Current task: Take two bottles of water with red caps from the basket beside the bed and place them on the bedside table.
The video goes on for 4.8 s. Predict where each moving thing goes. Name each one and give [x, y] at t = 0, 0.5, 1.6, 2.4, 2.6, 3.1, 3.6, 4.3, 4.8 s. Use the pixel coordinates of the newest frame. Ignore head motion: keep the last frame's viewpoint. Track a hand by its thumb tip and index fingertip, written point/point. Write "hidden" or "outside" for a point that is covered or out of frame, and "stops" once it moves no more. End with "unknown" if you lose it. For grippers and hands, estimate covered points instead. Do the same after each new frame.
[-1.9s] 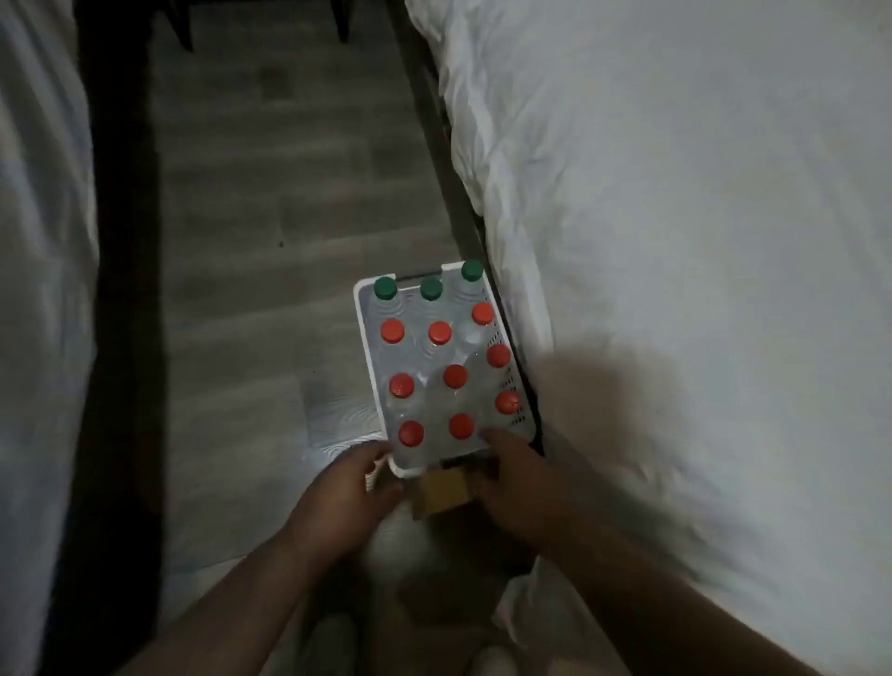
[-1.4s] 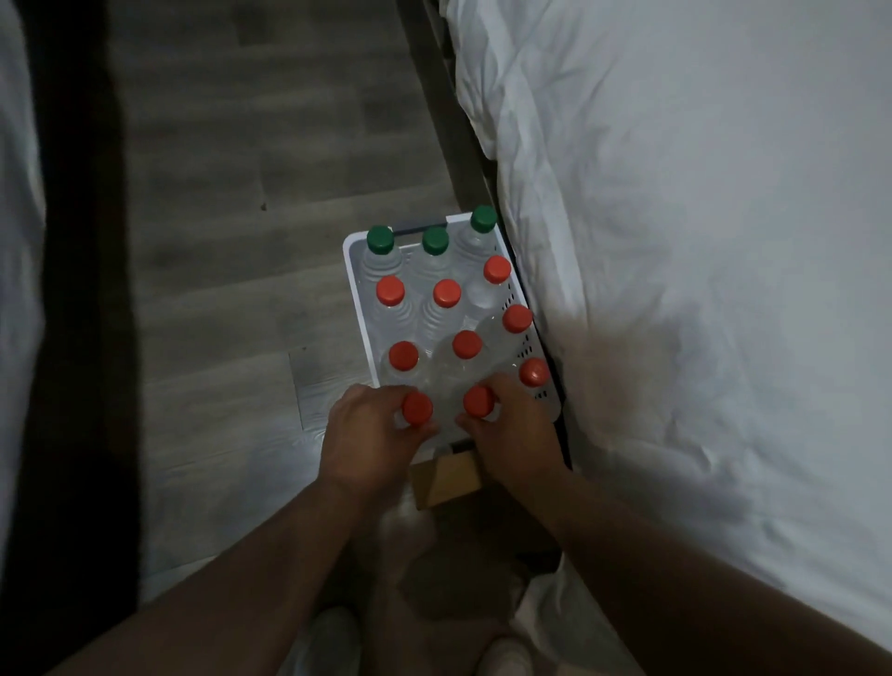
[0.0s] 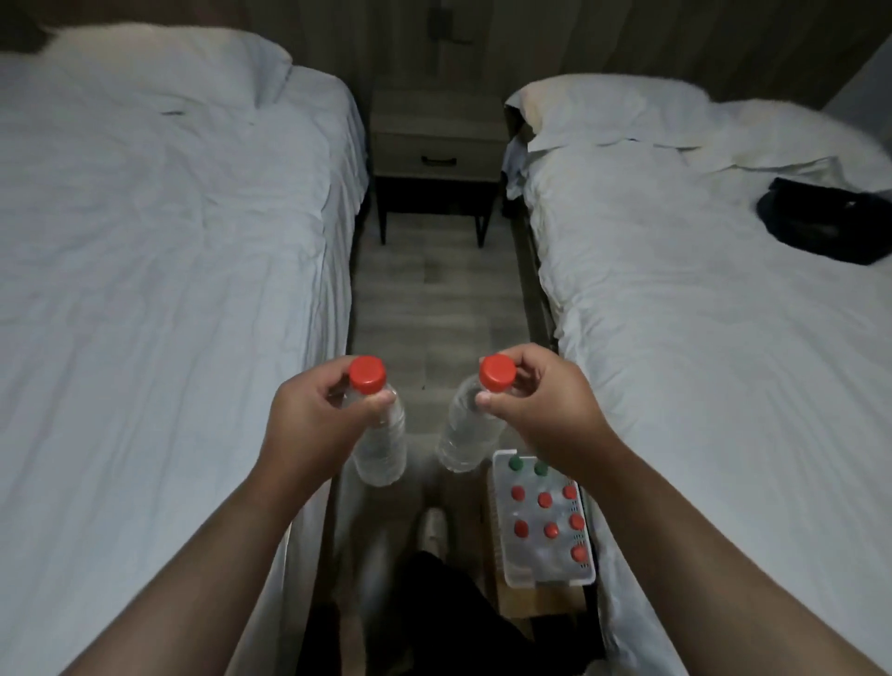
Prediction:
red-capped water bottle: [375, 424] [388, 230] [415, 81] [431, 26] [413, 17] [398, 30] [404, 41] [403, 61] [398, 68]
red-capped water bottle: [475, 415] [475, 219] [471, 69] [478, 21] [458, 12] [435, 12] [431, 33] [431, 53] [426, 61]
left hand: [386, 397]/[387, 380] [393, 208]/[395, 197] [424, 64]/[423, 48] [434, 2]/[431, 5] outside [402, 19]/[399, 13] [408, 30]/[406, 25] [410, 60]/[406, 41] [409, 72]/[401, 59]
right hand: [476, 401]/[484, 374] [470, 206]/[479, 181] [470, 63]/[476, 50] [474, 19]/[477, 9] [454, 12]/[457, 5] [435, 16]/[439, 11] [430, 34]/[431, 26] [424, 62]/[428, 53] [420, 74]/[426, 65]

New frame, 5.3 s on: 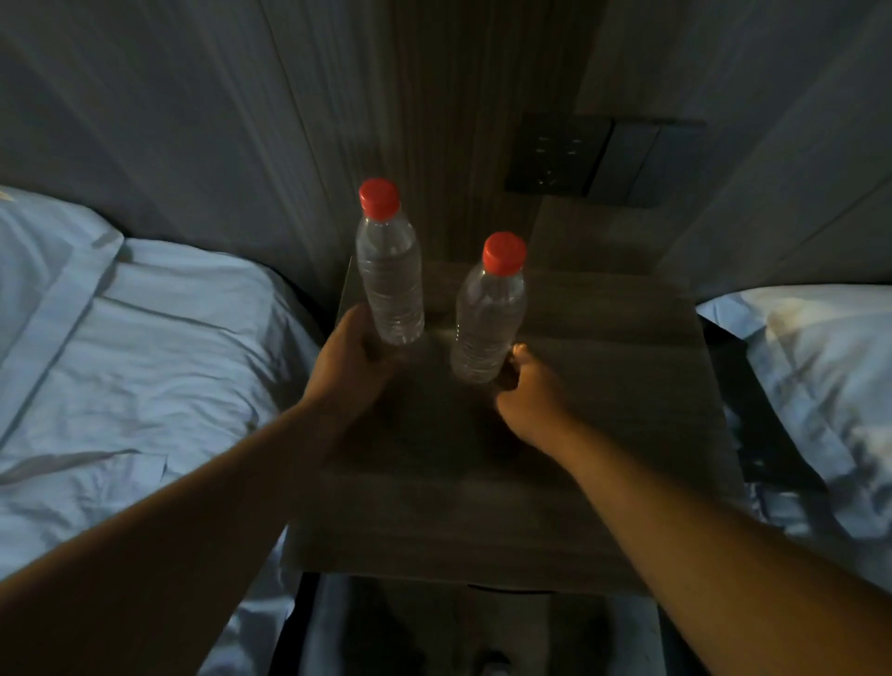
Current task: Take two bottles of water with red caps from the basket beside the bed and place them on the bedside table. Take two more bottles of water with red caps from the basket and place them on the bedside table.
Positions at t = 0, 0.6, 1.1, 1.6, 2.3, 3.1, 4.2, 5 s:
left hand: [416, 350]/[392, 309] [376, 608]/[378, 569] unknown
right hand: [482, 385]/[502, 344] [579, 624]/[579, 577] unknown

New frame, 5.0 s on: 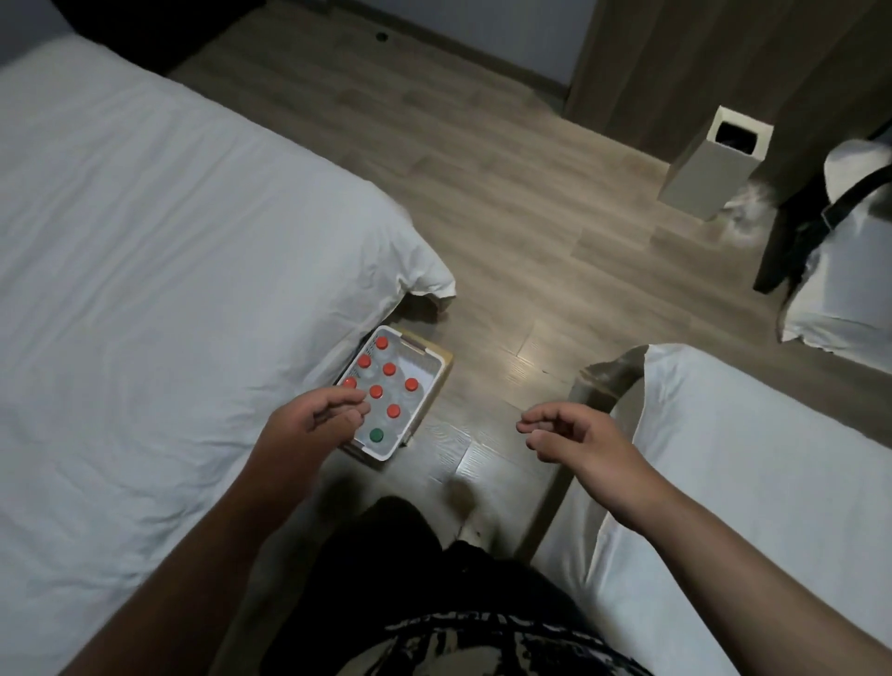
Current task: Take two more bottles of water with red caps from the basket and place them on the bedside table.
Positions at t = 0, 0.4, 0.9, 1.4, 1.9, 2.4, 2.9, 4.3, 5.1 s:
red-capped water bottle: [393, 414] [393, 414] [393, 414] [393, 414] [393, 414] [393, 414] [398, 413] [408, 366] [326, 668]
red-capped water bottle: [411, 389] [411, 389] [411, 389] [411, 389] [411, 389] [411, 389] [414, 388] [427, 290] [321, 494]
left hand: [360, 415]/[370, 397] [378, 347]/[379, 338] [376, 197]/[378, 189] [398, 297]/[390, 300] [382, 401]/[377, 401] [383, 422]/[369, 430] [406, 409]/[390, 409] [387, 363]/[372, 357] outside
right hand: [529, 438]/[522, 421] [503, 350]/[495, 334] [488, 186]/[476, 186] [465, 223]/[450, 225] [426, 318]/[411, 318] [412, 382]/[400, 379] [420, 391]/[400, 388] [420, 283]/[398, 269] [288, 501]/[256, 510]

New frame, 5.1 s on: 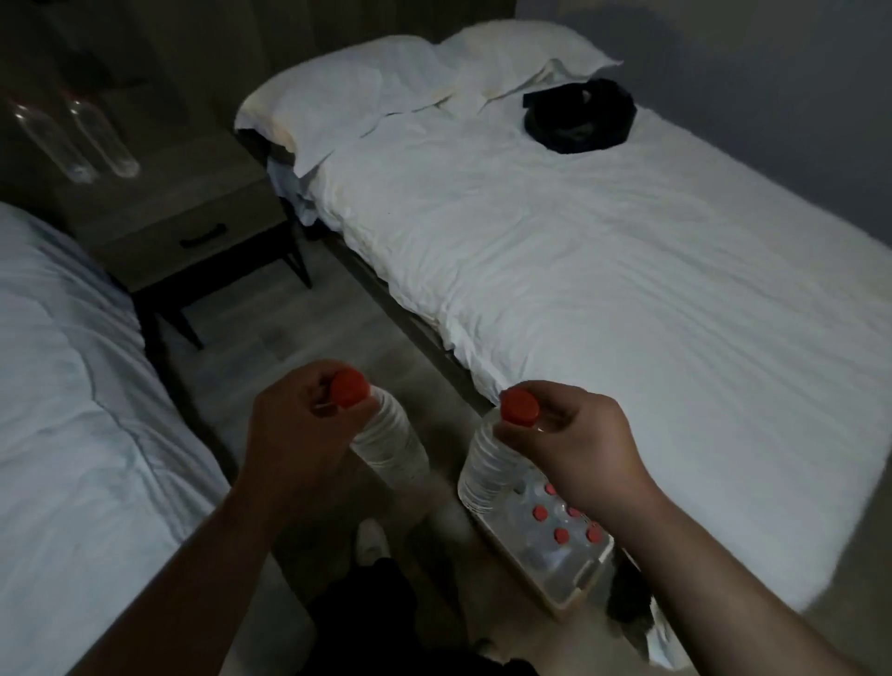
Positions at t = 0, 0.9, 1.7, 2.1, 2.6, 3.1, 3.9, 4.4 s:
red-capped water bottle: [381, 431] [102, 231] [72, 127] outside outside [43, 116] [68, 147] [59, 134]
red-capped water bottle: [498, 453] [241, 231] [176, 101] [60, 78] [82, 71] [117, 101] [140, 134] [119, 122]
left hand: [376, 398]/[369, 378] [122, 226]/[84, 189] [64, 122]/[45, 99] outside outside [43, 103]/[28, 104] [77, 135]/[50, 127] [68, 123]/[46, 113]
right hand: [501, 428]/[502, 406] [239, 204]/[232, 186] [163, 82]/[155, 66] [53, 65]/[35, 41] [68, 55]/[66, 38] [102, 89]/[107, 86] [135, 124]/[131, 124] [114, 111]/[101, 108]

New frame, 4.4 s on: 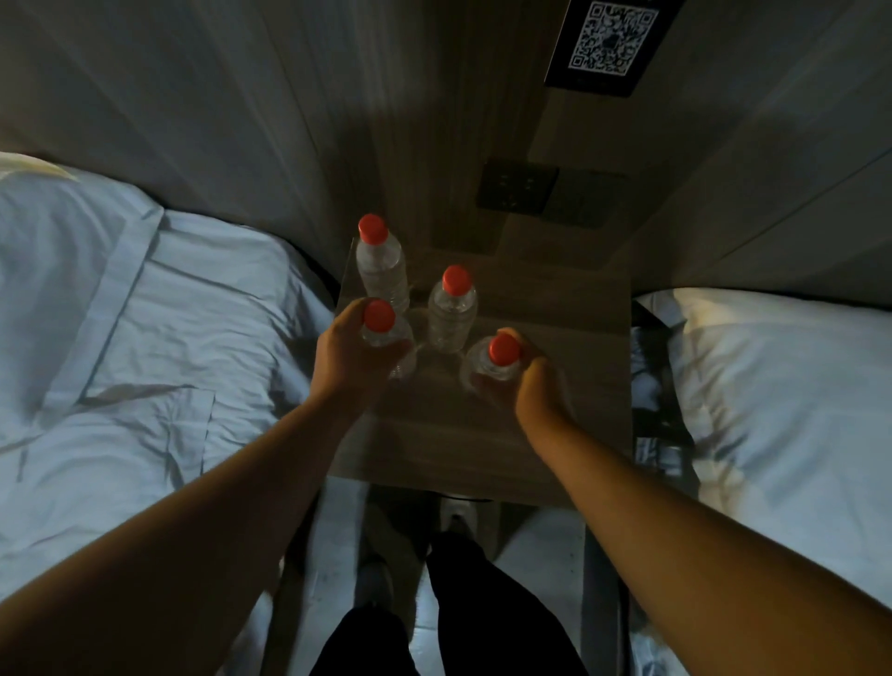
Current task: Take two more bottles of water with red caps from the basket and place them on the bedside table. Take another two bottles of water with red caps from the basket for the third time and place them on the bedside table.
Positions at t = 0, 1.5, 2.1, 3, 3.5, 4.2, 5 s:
left hand: [412, 341]/[394, 312] outside unknown
right hand: [498, 347]/[483, 345] outside unknown

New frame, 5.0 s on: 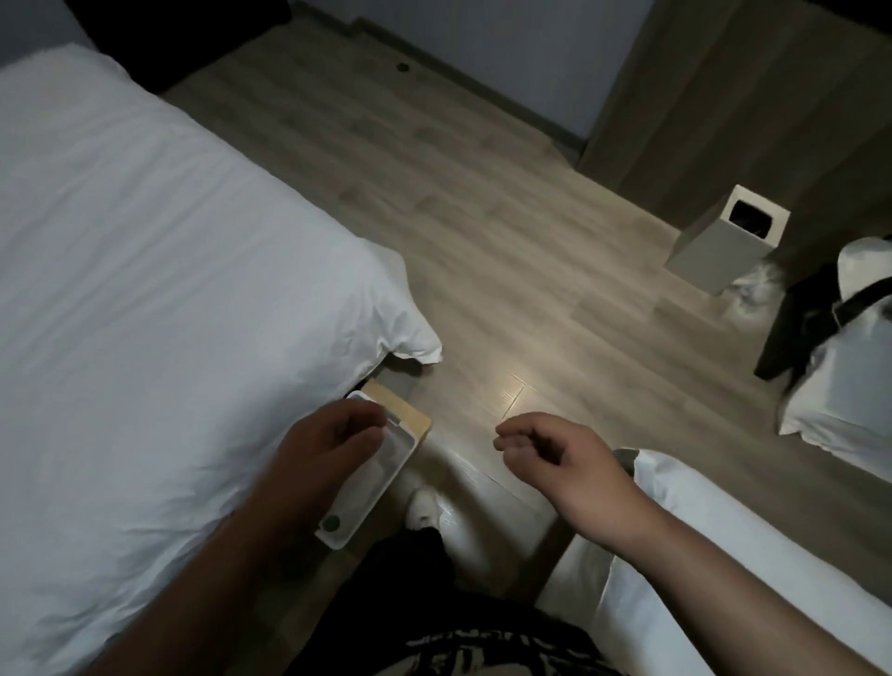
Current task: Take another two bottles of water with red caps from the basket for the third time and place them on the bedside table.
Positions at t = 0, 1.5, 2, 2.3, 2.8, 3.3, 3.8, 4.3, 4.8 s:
red-capped water bottle: [343, 471] [343, 471] [343, 471] [343, 471] [345, 471] [342, 466] [331, 450] [399, 479] outside
red-capped water bottle: [361, 447] [361, 447] [361, 447] [361, 447] [364, 447] [363, 432] [359, 387] [390, 356] [464, 581]
left hand: [387, 444]/[389, 423] [345, 561]/[331, 543] [373, 491]/[366, 492] [363, 471]/[340, 475] [354, 466]/[336, 468] [346, 456]/[333, 463] [327, 446]/[300, 457] [370, 482]/[350, 497] outside
right hand: [505, 454]/[494, 438] [407, 411]/[392, 410] [380, 424]/[370, 419] [366, 451]/[354, 444] [362, 454]/[353, 447] [361, 441]/[353, 426] [356, 387]/[342, 370] [371, 352]/[338, 344] [436, 616]/[427, 618]

